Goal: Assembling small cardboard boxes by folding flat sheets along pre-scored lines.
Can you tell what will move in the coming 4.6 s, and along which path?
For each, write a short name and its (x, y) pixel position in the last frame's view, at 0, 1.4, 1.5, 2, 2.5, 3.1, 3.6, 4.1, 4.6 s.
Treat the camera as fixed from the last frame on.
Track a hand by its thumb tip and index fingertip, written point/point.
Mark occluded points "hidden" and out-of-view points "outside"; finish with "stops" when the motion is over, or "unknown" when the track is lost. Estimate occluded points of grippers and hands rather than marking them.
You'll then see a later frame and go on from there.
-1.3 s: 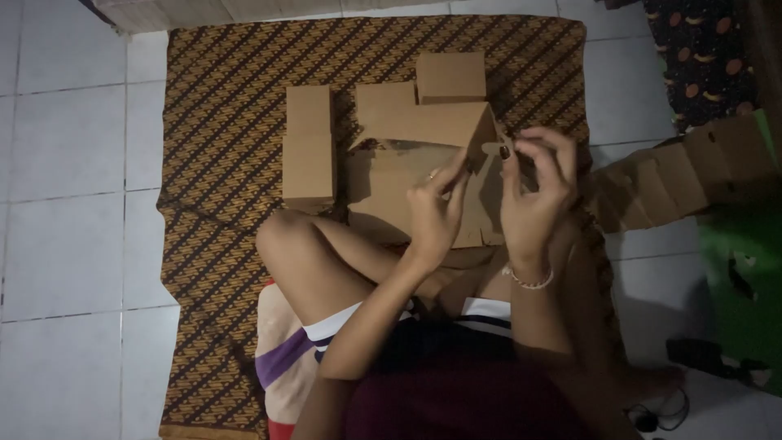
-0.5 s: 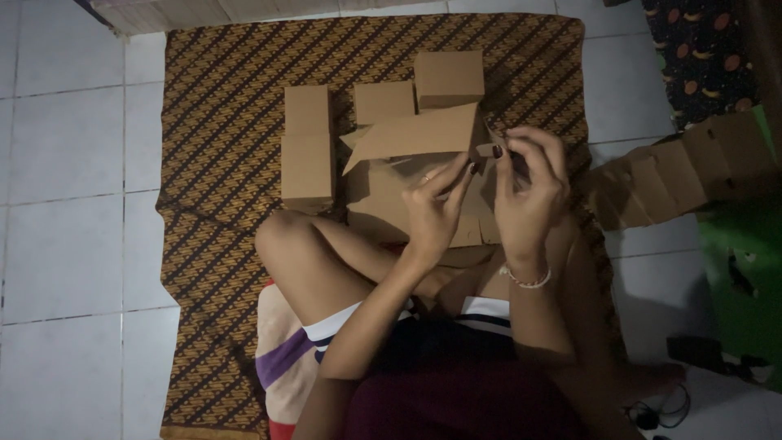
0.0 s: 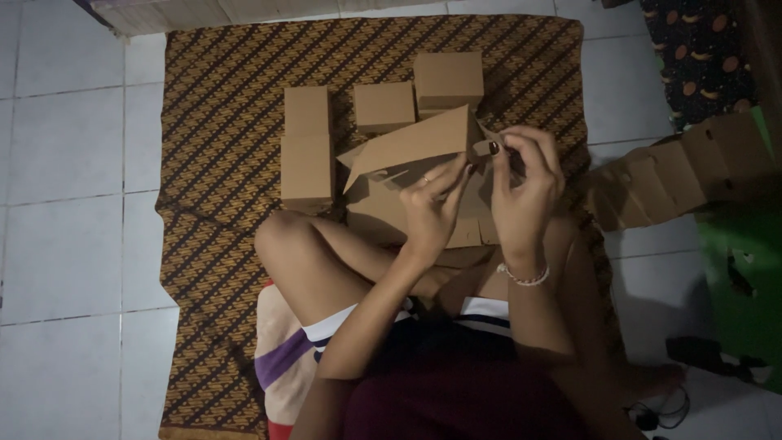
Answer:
brown die-cut cardboard box blank: (434, 149) (439, 142) (439, 142) (440, 143) (436, 142) (432, 161) (449, 173) (456, 170) (458, 173)
left hand: (468, 171)/(467, 152) (458, 172)/(454, 151) (457, 172)/(454, 155) (454, 167)/(452, 148) (442, 170)/(441, 146) (373, 135)/(378, 136) (441, 176)/(443, 187) (449, 178)/(455, 195) (467, 180)/(467, 182)
right hand: (500, 142)/(500, 140) (470, 154)/(479, 159) (469, 153)/(474, 158) (469, 153)/(468, 155) (462, 161)/(468, 148) (466, 201)/(504, 148) (476, 153)/(470, 121) (452, 137)/(453, 134) (471, 160)/(477, 159)

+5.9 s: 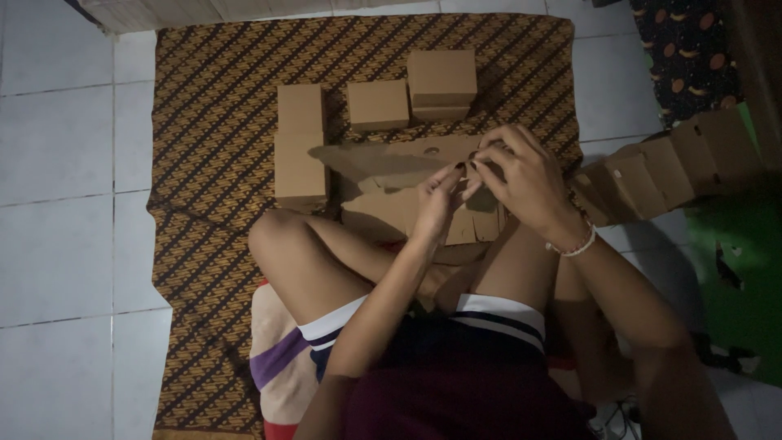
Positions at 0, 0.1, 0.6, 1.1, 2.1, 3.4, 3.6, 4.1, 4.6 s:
brown die-cut cardboard box blank: (434, 169) (434, 169) (438, 168) (438, 167) (430, 162) (422, 152) (418, 160) (434, 166) (437, 156)
left hand: (458, 173)/(469, 169) (461, 177)/(468, 169) (465, 187)/(466, 170) (465, 187)/(472, 179) (465, 167)/(462, 168) (471, 179)/(465, 175) (463, 179)/(459, 155) (387, 136)/(409, 152) (427, 154)/(426, 154)
right hand: (480, 163)/(485, 158) (479, 161)/(483, 158) (479, 166)/(485, 164) (479, 169)/(486, 169) (479, 172)/(486, 173) (444, 158)/(450, 153) (456, 141)/(457, 141) (459, 145)/(460, 148) (484, 121)/(484, 122)

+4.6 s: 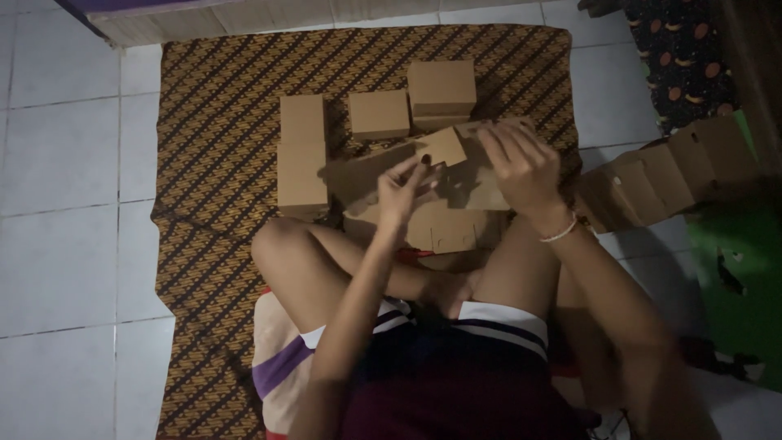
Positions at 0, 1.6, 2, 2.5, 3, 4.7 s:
brown die-cut cardboard box blank: (437, 164) (441, 173) (439, 176) (433, 179) (436, 179) (419, 166)
left hand: (428, 162)/(426, 162) (455, 190)/(454, 178) (471, 209)/(458, 189) (453, 185)/(451, 187) (419, 198)/(441, 191) (439, 182)/(428, 179)
right hand: (483, 129)/(483, 130) (469, 135)/(481, 141) (470, 138)/(478, 139) (464, 146)/(474, 142) (466, 151)/(473, 146) (462, 191)/(447, 176)

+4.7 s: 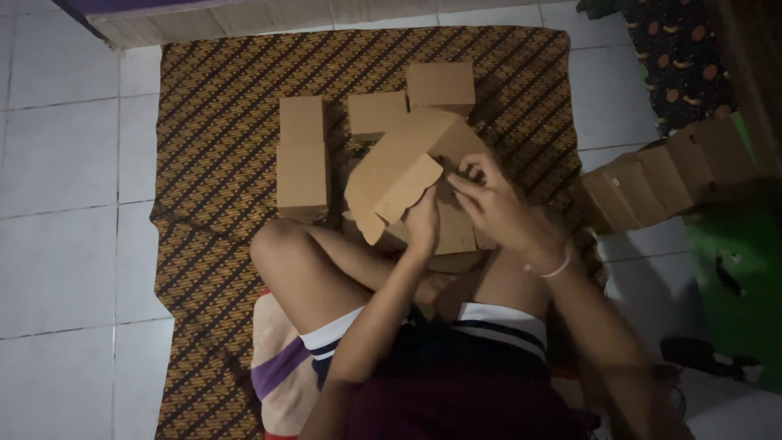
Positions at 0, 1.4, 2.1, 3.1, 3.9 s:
brown die-cut cardboard box blank: (418, 166) (438, 184) (439, 188) (438, 171) (441, 172)
left hand: (438, 182)/(427, 179) (413, 156)/(421, 162) (426, 164)/(422, 161) (454, 174)/(451, 159) (454, 176)/(453, 164)
right hand: (461, 191)/(447, 176) (475, 154)/(471, 151) (475, 151)/(472, 151) (485, 151)/(482, 149) (482, 157)/(478, 156)

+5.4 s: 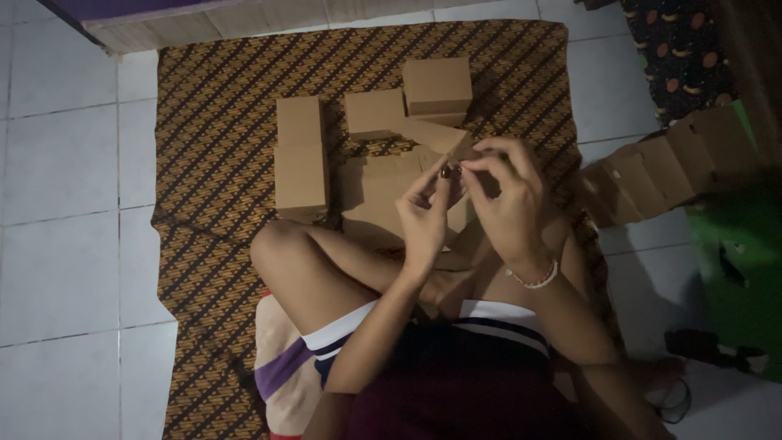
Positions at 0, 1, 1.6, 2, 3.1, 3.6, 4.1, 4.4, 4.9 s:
brown die-cut cardboard box blank: (450, 165) (444, 170) (414, 165) (433, 164) (441, 186) (446, 198) (438, 180) (438, 185) (443, 197)
left hand: (449, 174)/(445, 157) (426, 156)/(424, 163) (428, 162)/(421, 179) (463, 186)/(451, 200) (482, 211)/(476, 191) (482, 199)/(459, 182) (466, 184)/(463, 183) (467, 177)/(469, 180) (462, 172)/(465, 175)
right hand: (464, 163)/(467, 164) (460, 199)/(494, 139) (496, 203)/(509, 154) (456, 171)/(461, 148) (478, 164)/(494, 179) (477, 156)/(483, 160) (471, 155)/(473, 156) (478, 145)/(473, 146) (472, 163)/(473, 160)

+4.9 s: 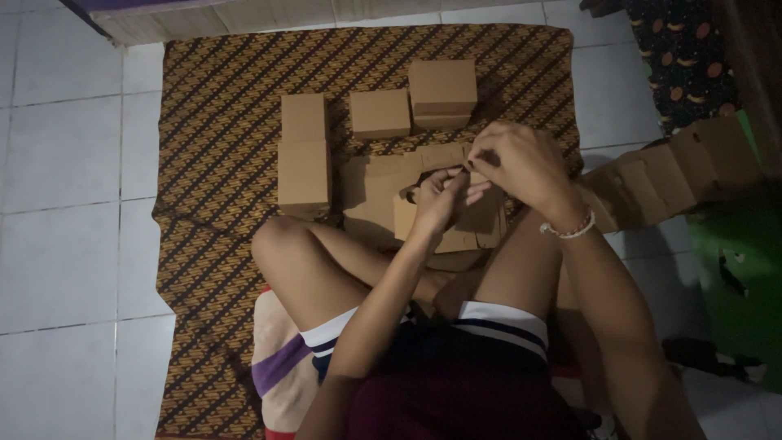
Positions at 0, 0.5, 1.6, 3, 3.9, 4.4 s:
brown die-cut cardboard box blank: (447, 196) (441, 198) (444, 188) (425, 182) (435, 176) (432, 181)
left hand: (467, 172)/(470, 175) (464, 172)/(465, 174) (462, 169)/(462, 179) (486, 209)/(482, 213) (440, 168)/(447, 172) (436, 158)/(439, 163)
right hand: (478, 162)/(479, 159) (478, 162)/(480, 163) (493, 179)/(474, 169) (435, 191)/(436, 165) (477, 150)/(461, 148) (459, 164)/(465, 164)

